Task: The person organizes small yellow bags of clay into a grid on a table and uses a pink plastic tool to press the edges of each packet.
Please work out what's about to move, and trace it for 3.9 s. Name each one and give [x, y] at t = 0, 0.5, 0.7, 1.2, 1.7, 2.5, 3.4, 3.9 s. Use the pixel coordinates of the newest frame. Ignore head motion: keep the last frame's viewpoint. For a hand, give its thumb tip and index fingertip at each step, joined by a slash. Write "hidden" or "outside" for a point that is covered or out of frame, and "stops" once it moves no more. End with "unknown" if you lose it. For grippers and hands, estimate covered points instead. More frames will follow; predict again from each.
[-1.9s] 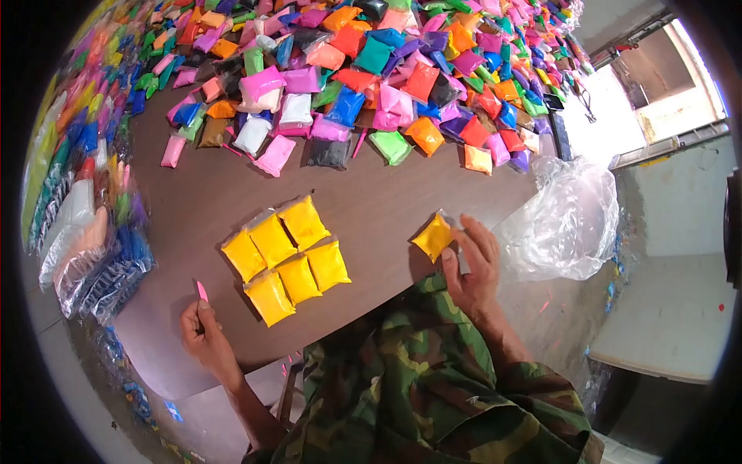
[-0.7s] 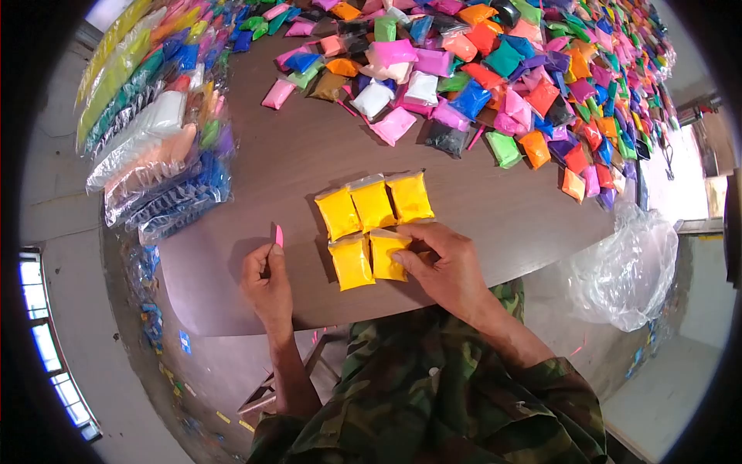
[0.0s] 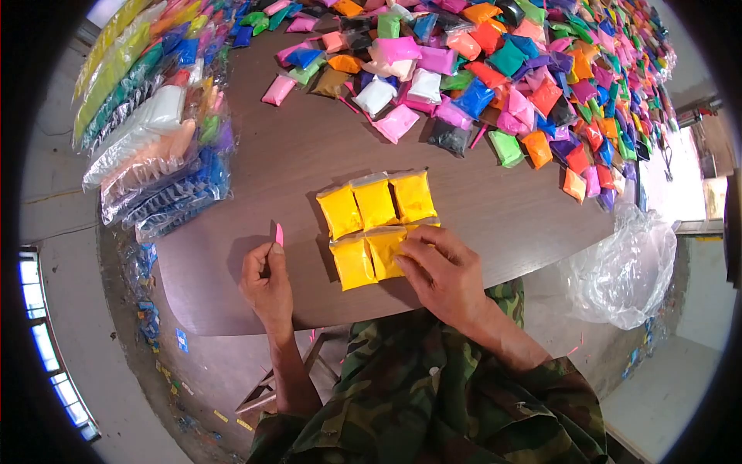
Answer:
yellow clay packet: [573, 71] [573, 71] [573, 71] [573, 71] [573, 71] [573, 71] [580, 67] [554, 184]
right hand: [403, 261]/[408, 245] [429, 275]/[438, 259] [467, 278]/[473, 267] [491, 263]/[497, 254] [502, 268]/[509, 259] [600, 119]/[605, 120] [588, 78]/[595, 77] [567, 192]/[567, 190]

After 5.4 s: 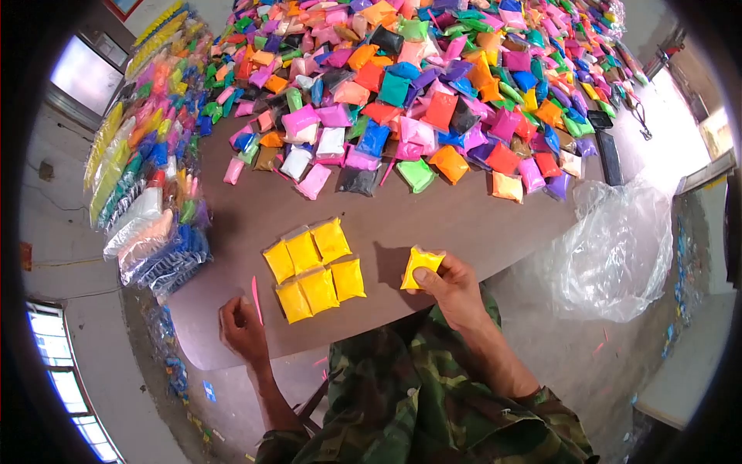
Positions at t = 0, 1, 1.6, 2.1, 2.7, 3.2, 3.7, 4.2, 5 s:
yellow clay packet: [421, 269] [406, 312] [409, 304] [408, 299] [412, 295] [411, 304] [407, 306] [408, 308] [408, 296]
left hand: [243, 301]/[239, 300] [406, 310]/[399, 306] [409, 307]/[397, 308] [411, 308]/[401, 309] [411, 309]/[403, 312] [405, 305]/[401, 303] [403, 304]/[395, 307] [407, 310]/[395, 314] [410, 313]/[404, 317]
right hand: [419, 271]/[413, 257] [417, 302]/[408, 299] [420, 300]/[411, 292] [418, 299]/[410, 295] [419, 293]/[414, 289] [415, 299]/[410, 296] [417, 295]/[407, 298] [415, 296]/[406, 300] [421, 288]/[410, 298]

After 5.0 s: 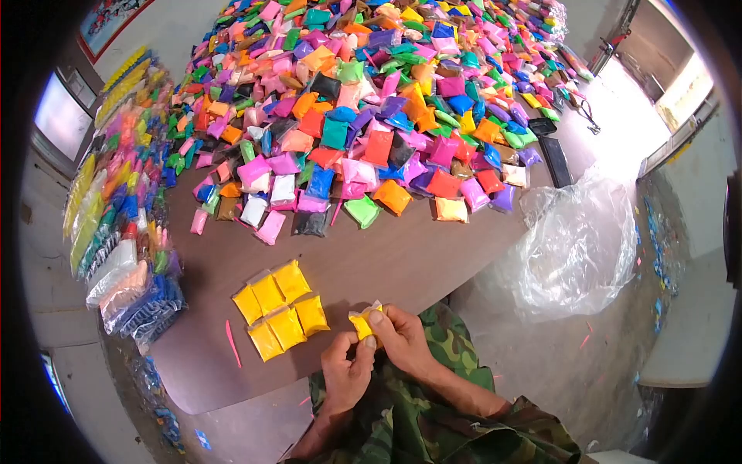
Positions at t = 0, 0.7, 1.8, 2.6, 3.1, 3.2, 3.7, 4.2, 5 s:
yellow clay packet: [366, 324] [374, 321] [358, 340] [356, 357] [354, 337] [354, 332] [353, 322] [356, 326] [366, 326]
left hand: [370, 339]/[365, 343] [377, 343]/[368, 349] [354, 337]/[348, 347] [355, 361]/[348, 352] [359, 350]/[352, 341] [357, 346]/[350, 337] [355, 332]/[349, 328] [354, 328]/[353, 327] [369, 339]/[359, 331]
right hand: [374, 314]/[367, 325] [379, 314]/[368, 320] [365, 331]/[356, 330] [367, 358]/[357, 347] [367, 342]/[356, 330] [369, 337]/[358, 328] [368, 327]/[357, 318] [371, 330]/[364, 324] [377, 326]/[368, 311]

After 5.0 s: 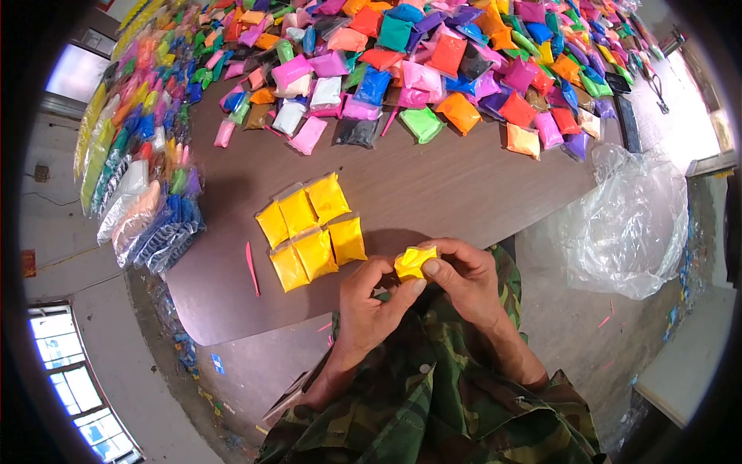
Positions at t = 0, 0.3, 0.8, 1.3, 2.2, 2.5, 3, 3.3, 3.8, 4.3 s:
yellow clay packet: [415, 263] [419, 266] [427, 257] [425, 257] [427, 261] [430, 268] [431, 275] [430, 280] [425, 270] [424, 274]
right hand: [430, 266]/[421, 245] [434, 266]/[425, 246] [437, 264]/[432, 240] [429, 275]/[423, 252] [434, 272]/[425, 255] [445, 266]/[434, 251] [442, 269]/[434, 257] [436, 274]/[427, 262] [435, 269]/[426, 250] [432, 270]/[423, 256]

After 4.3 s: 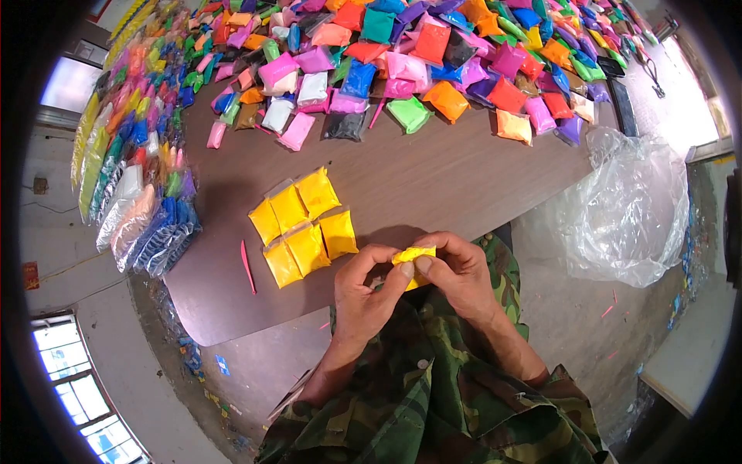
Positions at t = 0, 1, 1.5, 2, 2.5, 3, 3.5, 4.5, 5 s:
yellow clay packet: [414, 264] [419, 258] [417, 260] [422, 268] [422, 272] [437, 244] [424, 247] [322, 320] [292, 326]
pink plastic clay tool: [247, 267] [247, 267] [247, 267] [247, 267] [247, 267] [241, 262] [228, 269] [261, 319] [251, 329]
left hand: [407, 266]/[402, 259] [409, 267]/[402, 254] [406, 263]/[400, 258] [415, 269]/[408, 263] [402, 277]/[394, 267] [243, 278]/[237, 277] [229, 285]/[227, 285] [264, 339]/[258, 327] [248, 346]/[250, 337]
right hand: [421, 260]/[413, 246] [427, 251]/[420, 239] [426, 256]/[419, 241] [431, 264]/[426, 251] [435, 267]/[427, 256] [450, 233]/[439, 221] [426, 249]/[424, 231] [319, 318]/[316, 302] [291, 327]/[286, 314]

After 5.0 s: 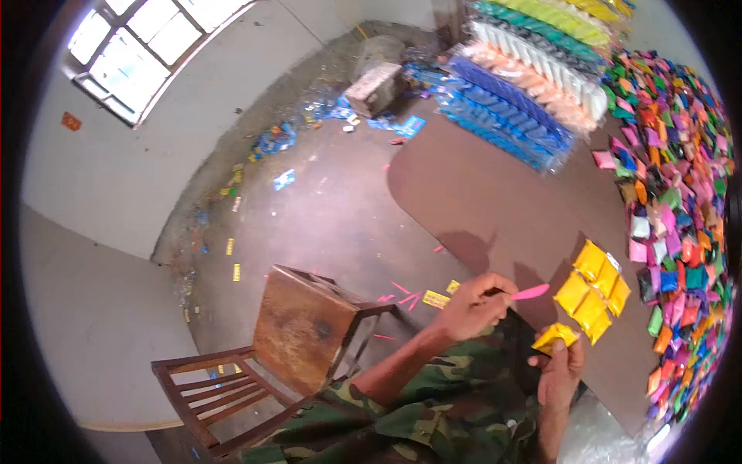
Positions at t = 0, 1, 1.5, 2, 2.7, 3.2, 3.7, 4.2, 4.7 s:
yellow clay packet: [555, 339] [523, 326] [494, 311] [432, 281] [422, 277] [423, 280] [423, 282] [428, 284] [430, 282]
pink plastic clay tool: [524, 295] [477, 312] [478, 301] [419, 281] [394, 272] [395, 276] stops
left hand: [506, 299]/[511, 294] [461, 304]/[464, 298] [469, 307]/[472, 297] [416, 286]/[417, 281] [383, 277]/[385, 271] [381, 282]/[384, 276] stops
right hand: [560, 340]/[559, 327] [517, 331]/[520, 317] [495, 309]/[490, 297] [431, 284]/[427, 276] [419, 274]/[415, 276] [418, 278]/[417, 282] [415, 284]/[416, 286] [421, 286]/[419, 285] [424, 279]/[420, 282]

